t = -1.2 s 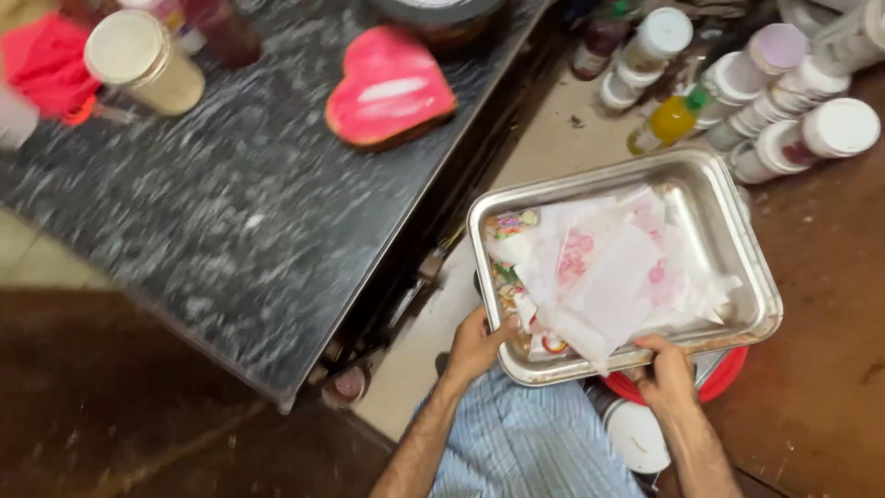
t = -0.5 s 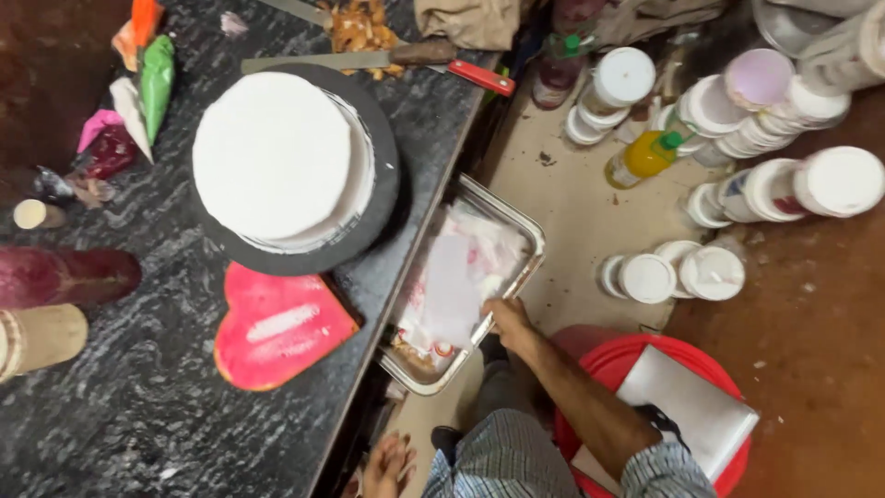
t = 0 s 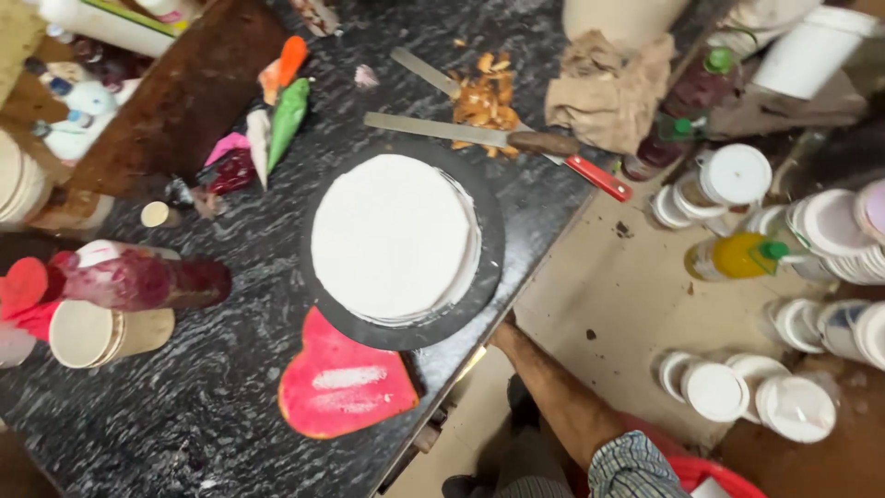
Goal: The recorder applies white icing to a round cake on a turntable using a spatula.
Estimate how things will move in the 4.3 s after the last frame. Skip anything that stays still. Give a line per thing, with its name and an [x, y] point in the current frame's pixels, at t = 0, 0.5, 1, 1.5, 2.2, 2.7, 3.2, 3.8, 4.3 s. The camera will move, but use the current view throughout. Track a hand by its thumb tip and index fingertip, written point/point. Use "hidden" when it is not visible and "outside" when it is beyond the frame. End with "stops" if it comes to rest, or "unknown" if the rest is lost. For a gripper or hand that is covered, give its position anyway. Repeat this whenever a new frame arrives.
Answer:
beige cloth rag: [606, 94] [606, 94] [594, 81] [709, 154] [657, 233] [663, 252] [632, 217] [635, 259] outside
black plastic icing scraper: hidden [538, 382] [751, 263] [740, 261] [722, 258] [693, 277] [680, 277] [663, 277] [633, 276]
right hand: [478, 304]/[475, 305] [542, 378]/[543, 367] [775, 266]/[773, 252] [750, 162]/[740, 144] [736, 272]/[750, 274] [691, 288]/[676, 284] [705, 254]/[682, 233] [669, 280]/[653, 272] [644, 275]/[626, 267]

